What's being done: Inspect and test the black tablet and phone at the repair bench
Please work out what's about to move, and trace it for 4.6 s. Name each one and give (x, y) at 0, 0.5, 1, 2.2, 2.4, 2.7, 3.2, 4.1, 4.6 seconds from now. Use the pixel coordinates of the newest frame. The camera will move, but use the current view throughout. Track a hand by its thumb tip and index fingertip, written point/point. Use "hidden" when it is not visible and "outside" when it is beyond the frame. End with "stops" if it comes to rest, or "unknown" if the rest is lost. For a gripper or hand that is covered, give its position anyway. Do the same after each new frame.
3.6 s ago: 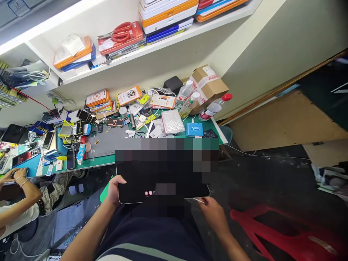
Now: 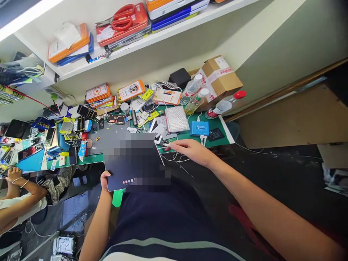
black tablet: (134, 167) (140, 165) (147, 162) (153, 162) (154, 162) (154, 162) (161, 159) (113, 147) (111, 146)
white charging cable: (172, 155) (174, 153) (181, 149) (189, 148) (189, 148) (188, 148) (145, 141) stops
left hand: (110, 174)/(118, 164) (115, 172)/(122, 161) (120, 172)/(129, 160) (125, 172)/(134, 160) (125, 172)/(134, 161) (123, 173)/(132, 160) (127, 166)/(139, 162) (152, 171)/(153, 168) (151, 170)/(151, 167)
right hand: (168, 145)/(166, 152) (176, 145)/(175, 151) (184, 142)/(184, 149) (191, 142)/(191, 149) (189, 141)/(191, 149) (187, 142)/(190, 150) unknown

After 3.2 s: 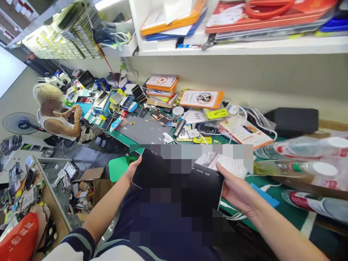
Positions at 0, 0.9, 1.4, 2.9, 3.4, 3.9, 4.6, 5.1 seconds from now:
black tablet: (177, 180) (147, 138) (146, 135) (143, 131) stops
phone wrapped in rubber bands: (127, 102) (127, 102) (127, 102) (130, 102) (128, 100) (129, 97) (131, 90) (131, 91)
left hand: (142, 159)/(154, 165) (160, 179)/(162, 176) (159, 177)/(161, 174) (129, 107)/(126, 104) (127, 104)/(125, 101) unknown

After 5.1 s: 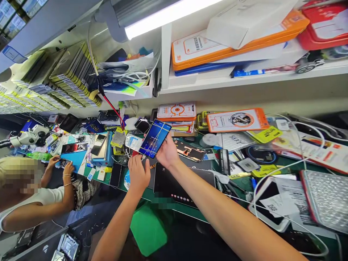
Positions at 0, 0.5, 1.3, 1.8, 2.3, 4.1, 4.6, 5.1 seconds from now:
phone wrapped in rubber bands: (155, 138) (155, 137) (180, 116) (226, 170) outside hidden hidden outside
left hand: (147, 160)/(144, 156) (145, 153)/(145, 152) (147, 144)/(146, 138) (234, 173)/(224, 166) outside unknown
right hand: (168, 130)/(150, 131) (168, 132)/(151, 130) (199, 117)/(175, 109) (265, 159)/(219, 159) outside unknown

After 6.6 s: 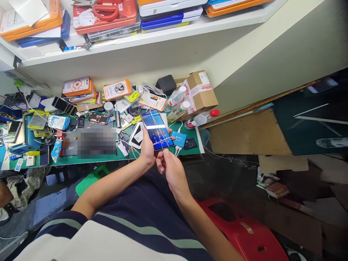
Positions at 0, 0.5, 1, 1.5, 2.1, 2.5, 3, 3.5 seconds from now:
phone wrapped in rubber bands: hidden (159, 128) (157, 127) (162, 125) (171, 124) (185, 125) (159, 124) (158, 124)
white charging cable: (165, 154) (168, 171) (170, 168) (172, 169) (158, 161) stops
right hand: (164, 148)/(158, 157) (164, 147)/(157, 158) (163, 148)/(162, 158) (166, 143)/(178, 129) (161, 139)/(182, 119) (176, 138)/(197, 122) (155, 133)/(166, 125) (154, 134)/(163, 126)

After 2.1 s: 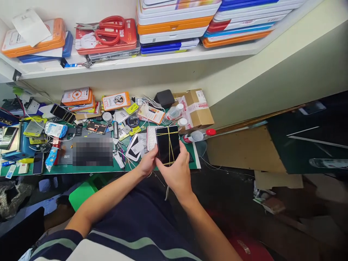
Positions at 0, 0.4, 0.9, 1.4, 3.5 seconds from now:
black tablet: (94, 152) (94, 152) (94, 152) (94, 152) (95, 164)
phone wrapped in rubber bands: (169, 144) (183, 145) (158, 138) stops
left hand: (159, 143)/(167, 141) (135, 154)/(142, 154) (102, 175)/(107, 175) (92, 185)/(96, 184) unknown
right hand: (158, 158)/(180, 141) (174, 156)/(195, 142) (153, 146)/(164, 138) (152, 147)/(162, 139) (116, 157)/(112, 156)

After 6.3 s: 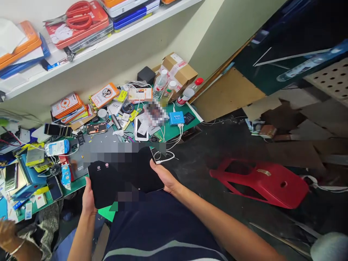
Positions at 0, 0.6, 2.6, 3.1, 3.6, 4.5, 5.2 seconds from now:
black tablet: (124, 176) (117, 235) hidden outside outside outside outside
left hand: (89, 179)/(98, 171) outside/(83, 257) unknown
right hand: (148, 159)/(143, 164) (179, 195)/(176, 189) (171, 186)/(172, 182) (138, 173)/(140, 175) (143, 190)/(148, 193) (176, 233)/(169, 225) (185, 234)/(177, 224)

